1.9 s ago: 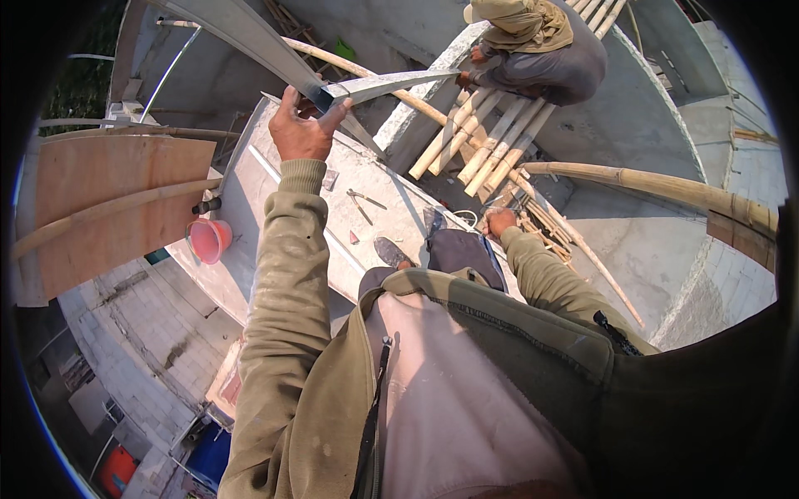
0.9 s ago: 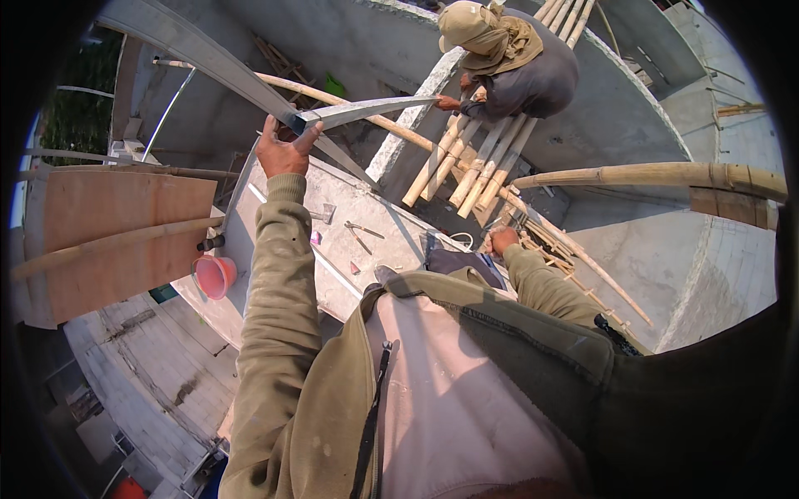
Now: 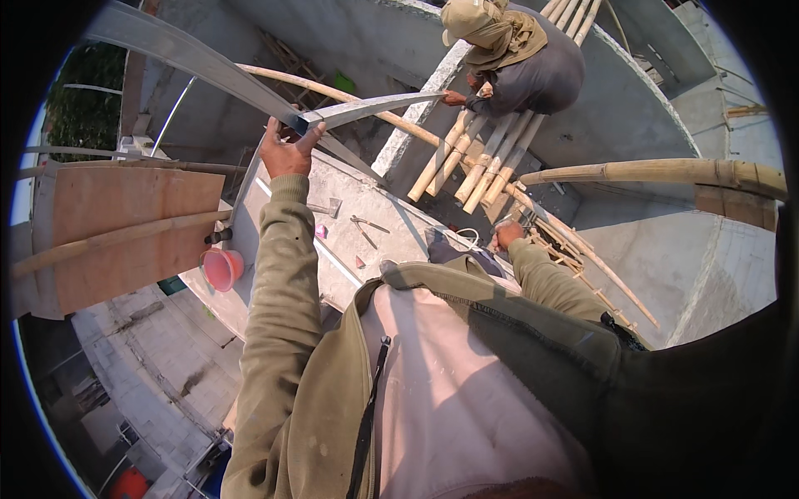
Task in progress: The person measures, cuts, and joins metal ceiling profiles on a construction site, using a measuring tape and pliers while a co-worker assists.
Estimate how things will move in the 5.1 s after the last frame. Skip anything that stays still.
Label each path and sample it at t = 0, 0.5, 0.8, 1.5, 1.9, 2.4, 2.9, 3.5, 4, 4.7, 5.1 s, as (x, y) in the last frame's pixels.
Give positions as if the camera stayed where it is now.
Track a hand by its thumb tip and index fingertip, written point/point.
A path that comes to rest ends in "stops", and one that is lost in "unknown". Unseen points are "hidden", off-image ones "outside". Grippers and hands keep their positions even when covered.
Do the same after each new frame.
left hand: (325, 125)/(298, 110) (326, 126)/(298, 110) (321, 128)/(295, 112) (307, 137)/(281, 120) (297, 143)/(272, 127) (297, 142)/(272, 126) (312, 128)/(288, 112) (338, 110)/(309, 93) (332, 107)/(311, 89) (336, 110)/(309, 91) (339, 109)/(312, 92)
right hand: (495, 226)/(492, 230) (498, 226)/(495, 229) (496, 230)/(494, 230) (466, 266)/(466, 272) (463, 268)/(463, 273) (464, 266)/(464, 270) (483, 250)/(484, 254) (514, 244)/(513, 248) (516, 258)/(518, 260) (505, 263)/(509, 264) (492, 259)/(495, 259)

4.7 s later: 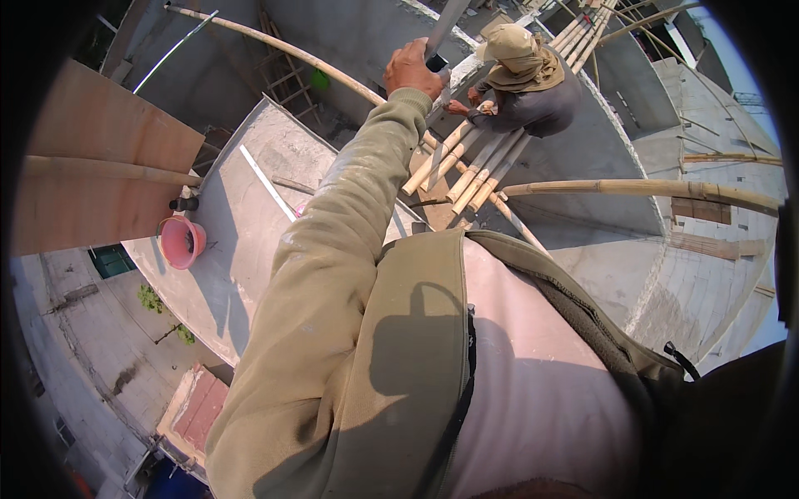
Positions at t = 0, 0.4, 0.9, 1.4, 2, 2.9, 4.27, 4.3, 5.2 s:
long pliers with orange-banded handles: (358, 211) (358, 211) (358, 211) (358, 211) (358, 211) (358, 211) (348, 210) (347, 212) (455, 196)
left hand: (448, 72)/(427, 45) (450, 72)/(430, 48) (449, 77)/(426, 57) (441, 78)/(415, 61) (445, 80)/(424, 60) (449, 88)/(421, 63) (415, 316)/(390, 313) (415, 316)/(390, 314) (372, 174)/(352, 165)
right hand: (515, 253)/(516, 255) (511, 246)/(510, 247) (728, 356)/(744, 335) unknown

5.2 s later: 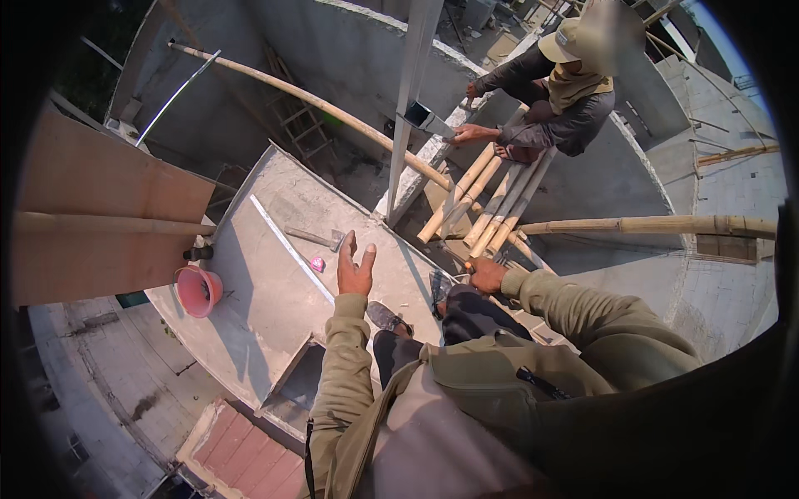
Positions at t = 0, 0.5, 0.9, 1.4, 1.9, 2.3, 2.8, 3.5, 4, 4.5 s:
long pliers with orange-banded handles: (463, 262) (486, 190) (471, 175) (449, 138) (464, 182) (446, 205) (433, 200) (441, 192) (449, 168) (447, 196)
left hand: (373, 246)/(353, 233) (418, 114)/(393, 93) (409, 119)/(386, 104) (412, 125)/(390, 112) (414, 128)/(394, 115) (405, 127)/(388, 114) (412, 128)/(390, 116) (421, 130)/(386, 116) (421, 127)/(392, 120) (411, 130)/(380, 117)
right hand: (472, 286)/(472, 280) (474, 209)/(477, 208) (464, 192)/(463, 190) (447, 156)/(451, 157) (466, 202)/(463, 198) (460, 220)/(439, 219) (444, 212)/(425, 216) (436, 208)/(447, 197) (452, 189)/(458, 156) (456, 183)/(438, 209)

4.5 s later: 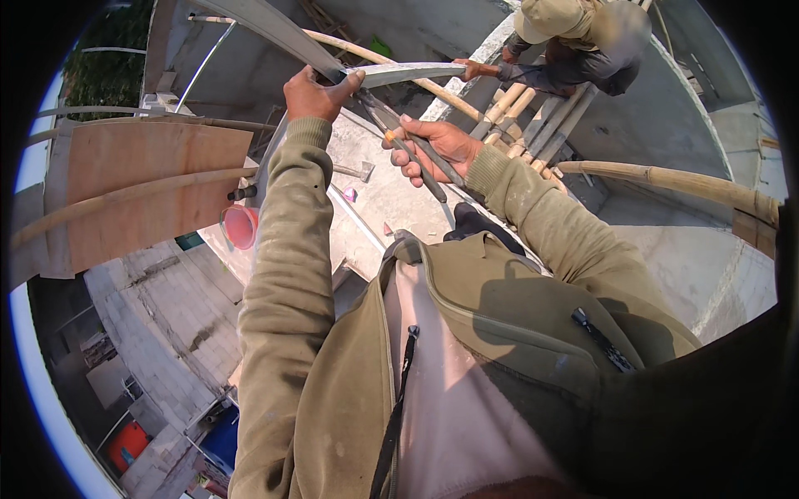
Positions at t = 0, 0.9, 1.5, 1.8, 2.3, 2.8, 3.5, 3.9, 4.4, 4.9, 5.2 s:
long pliers with orange-banded handles: (397, 132) (403, 101) (401, 137) (400, 113) (413, 100) (400, 140) (410, 96) (407, 133) (403, 111) stops
left hand: (361, 75)/(337, 68) (359, 78)/(338, 69) (363, 77)/(342, 68) (362, 75)/(341, 67) (366, 76)/(347, 68) (363, 76)/(344, 67) (362, 75)/(342, 66) (360, 77)/(341, 66) (365, 87)/(346, 67) stops
right hand: (402, 119)/(387, 145) (414, 118)/(417, 90) (397, 144)/(399, 159) (409, 132)/(428, 114) (419, 113)/(425, 88) (404, 139)/(405, 158) (421, 110)/(422, 82) (409, 131)/(409, 158) (413, 132)/(427, 108) (411, 139)/(424, 115) (411, 139)/(425, 114)

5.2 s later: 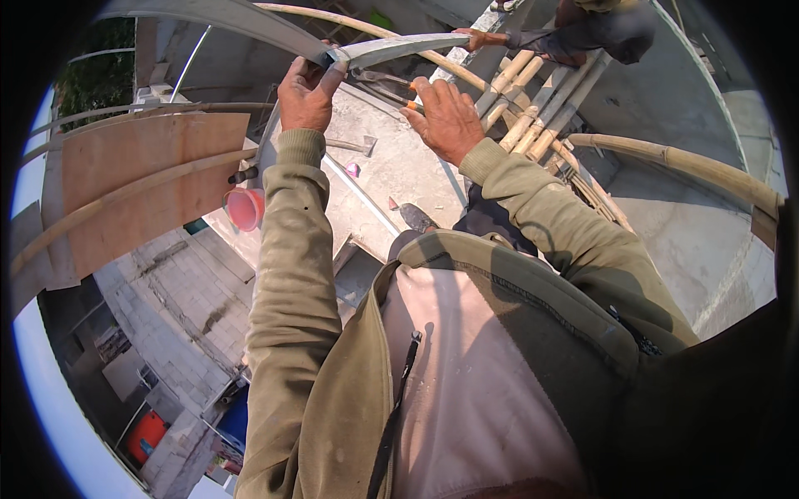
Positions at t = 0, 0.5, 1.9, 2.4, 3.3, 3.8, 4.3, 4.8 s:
long pliers with orange-banded handles: (396, 90) (397, 91) (386, 130) (385, 124) (480, 154) (480, 138) (480, 185) (425, 150)
left hand: (344, 64)/(329, 47) (359, 65)/(330, 53) (359, 63)/(333, 50) (358, 64)/(328, 48) (358, 66)/(328, 48) (362, 90)/(312, 47) (351, 298)/(353, 301) (357, 292)/(356, 278)
right hand: (406, 115)/(421, 88) (400, 111)/(417, 88) (386, 144)/(391, 158) (394, 151)/(380, 133) (461, 183)/(461, 169) (446, 171)/(448, 168) (456, 210)/(460, 208) (381, 190)/(398, 178)

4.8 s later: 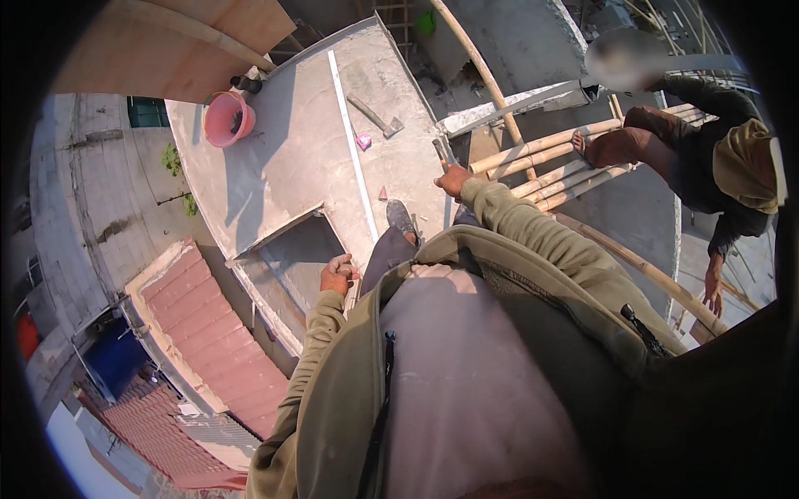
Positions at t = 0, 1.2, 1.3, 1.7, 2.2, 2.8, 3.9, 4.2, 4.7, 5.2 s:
long pliers with orange-banded handles: (444, 162) hidden hidden (406, 148) stops
left hand: (345, 271)/(348, 255) (287, 275)/(286, 267) (280, 283)/(280, 276) (277, 262)/(277, 257) (190, 140)/(190, 146) (228, 44)/(230, 46) (287, 37)/(281, 36) (298, 43)/(301, 46) (272, 74)/(271, 76) (310, 33)/(310, 33)
right hand: (432, 182)/(446, 179) (454, 170)/(454, 168) (447, 164)/(448, 163) (441, 145)/(444, 147) (359, 91)/(363, 95) (338, 174)/(336, 177) (317, 204)/(321, 206) (322, 214)/(326, 217) (322, 197)/(318, 196) (312, 209)/(314, 212)

